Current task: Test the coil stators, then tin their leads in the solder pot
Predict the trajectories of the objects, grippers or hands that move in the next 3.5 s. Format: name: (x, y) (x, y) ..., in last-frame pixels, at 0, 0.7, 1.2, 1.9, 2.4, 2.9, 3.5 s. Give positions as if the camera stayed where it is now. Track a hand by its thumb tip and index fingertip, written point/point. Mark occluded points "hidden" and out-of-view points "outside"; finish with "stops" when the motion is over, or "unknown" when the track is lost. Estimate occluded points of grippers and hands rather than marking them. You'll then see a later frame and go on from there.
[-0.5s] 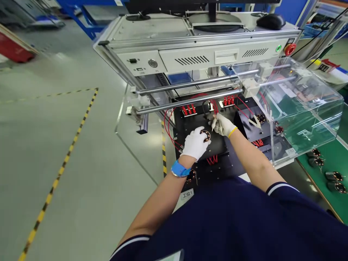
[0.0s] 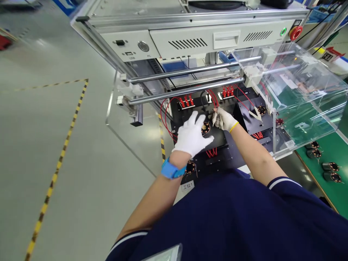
white test clip on red lead: (215, 117) (213, 122) (212, 123) (211, 123) (211, 120) stops
left hand: (211, 139)/(204, 118) (206, 133)/(211, 129) (211, 133)/(211, 131) (209, 134)/(210, 132) (214, 132)/(212, 131) (214, 130)/(212, 132) (217, 138)/(214, 129)
right hand: (215, 109)/(211, 113) (208, 111)/(212, 115) (208, 112)/(213, 116) (206, 113)/(212, 117) (210, 108)/(213, 114) (220, 107)/(220, 112) unknown

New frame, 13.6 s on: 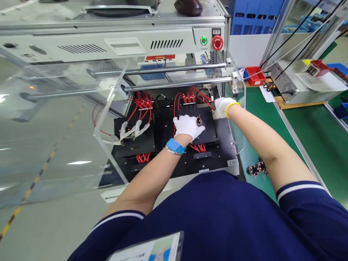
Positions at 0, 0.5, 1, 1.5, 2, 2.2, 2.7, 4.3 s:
white test clip on red lead: (173, 145) (173, 145) (173, 145) (173, 145) (173, 145) (173, 145) (173, 145) (175, 128)
white test clip on red lead: (215, 113) (210, 117) (208, 116) (204, 118) stops
left hand: (204, 127)/(195, 122) (199, 133)/(191, 120) (203, 126)/(205, 125) (203, 127)/(203, 128) (203, 126)/(203, 127) (203, 127)/(204, 127) (203, 126)/(204, 126) (176, 123)/(173, 121)
right hand: (215, 119)/(216, 111) (207, 106)/(208, 112) (204, 104)/(206, 109) (199, 109)/(204, 110) (199, 109)/(205, 111) (213, 105)/(214, 108) (211, 107)/(212, 110) unknown

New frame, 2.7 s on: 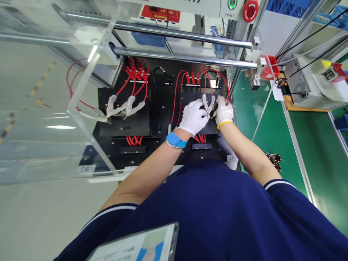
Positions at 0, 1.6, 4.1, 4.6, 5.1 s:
clear acrylic sliding cover: (48, 96) (48, 96) (212, 132) (125, 141) (125, 141)
white test clip on red lead: (113, 107) (113, 107) (113, 107) (113, 107) (121, 115)
white test clip on red lead: (133, 107) (133, 107) (133, 107) (133, 107) (138, 117)
white test clip on red lead: (170, 130) (177, 113) hidden hidden hidden
left hand: (208, 116)/(208, 116) (178, 107)/(174, 103) (76, 141)/(80, 141) (77, 96)/(87, 99) (68, 108)/(62, 102)

